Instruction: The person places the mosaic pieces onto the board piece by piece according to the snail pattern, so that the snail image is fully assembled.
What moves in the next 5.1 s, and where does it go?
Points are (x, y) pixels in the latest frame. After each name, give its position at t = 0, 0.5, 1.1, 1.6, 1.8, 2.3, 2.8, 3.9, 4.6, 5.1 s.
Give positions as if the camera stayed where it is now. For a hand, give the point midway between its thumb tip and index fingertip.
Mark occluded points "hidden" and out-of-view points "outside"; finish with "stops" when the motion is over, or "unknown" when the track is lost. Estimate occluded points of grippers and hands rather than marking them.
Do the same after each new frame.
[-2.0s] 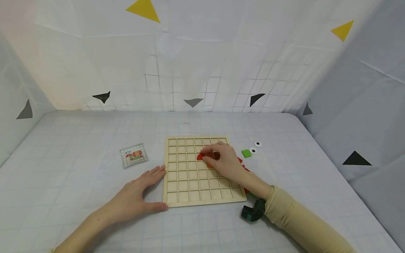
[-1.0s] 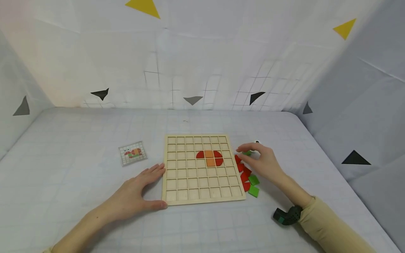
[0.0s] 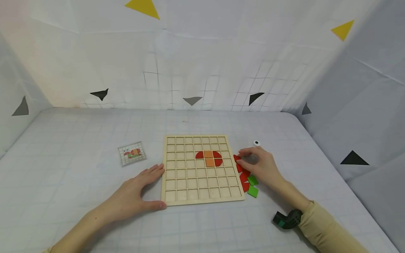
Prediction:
red quarter-circle tile: (237, 158) (238, 156) (238, 155) (221, 158) (215, 158) (205, 160) (201, 162) stops
right hand: (243, 159) (243, 157) (244, 155) (228, 159) (221, 159) (210, 161) (206, 162) (207, 162) (211, 159) (244, 158)

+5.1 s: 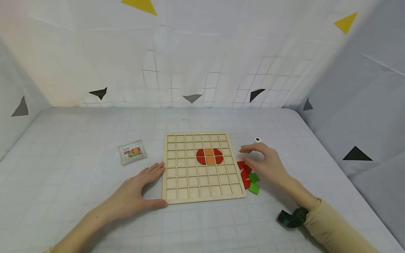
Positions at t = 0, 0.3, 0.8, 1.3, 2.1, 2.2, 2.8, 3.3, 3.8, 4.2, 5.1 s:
red quarter-circle tile: (241, 164) (241, 164) (241, 161) (240, 161) (240, 163) (240, 163) (232, 159) (222, 163) (221, 168) stops
right hand: (246, 155) (248, 161) (247, 162) (245, 162) (244, 163) (244, 163) (236, 159) (226, 164) (224, 169) (224, 170) (232, 160)

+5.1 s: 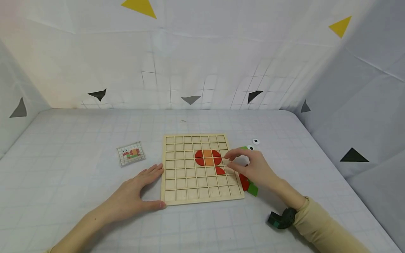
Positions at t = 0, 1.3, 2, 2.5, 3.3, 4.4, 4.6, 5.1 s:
green square tile: (244, 148) (244, 149) (244, 149) (240, 150) (217, 158) (210, 167) stops
right hand: (231, 161) (249, 149) (249, 149) (245, 150) (222, 158) (215, 168) stops

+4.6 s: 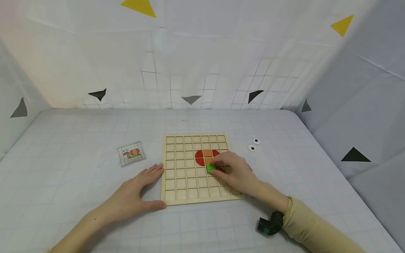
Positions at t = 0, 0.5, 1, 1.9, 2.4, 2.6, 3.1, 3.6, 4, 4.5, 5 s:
green square tile: (253, 179) (253, 179) (253, 179) (253, 179) (253, 179) (253, 179) (252, 178) (248, 165) (249, 163) (244, 160) (241, 158)
red quarter-circle tile: (248, 168) (248, 168) (248, 168) (248, 168) (248, 168) (248, 168) (248, 168) (246, 159) (248, 156) stops
right hand: (215, 169) (214, 170) (215, 172) (216, 170) (242, 164) (245, 165) (251, 175) (247, 163) (251, 161) stops

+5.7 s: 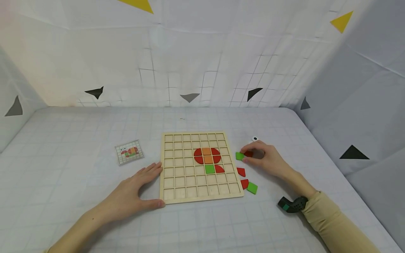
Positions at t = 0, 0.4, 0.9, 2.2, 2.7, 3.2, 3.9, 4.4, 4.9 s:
green square tile: (240, 156) (239, 154) (235, 153) (202, 166) (200, 169) stops
right hand: (247, 157) (247, 155) (242, 154) (207, 167) (206, 169) (206, 170) (218, 156) (246, 148) (252, 149)

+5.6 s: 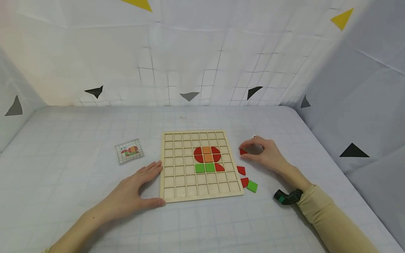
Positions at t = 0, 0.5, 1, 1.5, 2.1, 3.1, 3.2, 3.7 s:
red quarter-circle tile: (243, 152) (243, 149) (242, 148) (241, 147) (237, 145) (199, 158) (196, 159) (190, 167)
right hand: (245, 153) (247, 150) (248, 149) (248, 148) (244, 146) (204, 160) (202, 160) (195, 169)

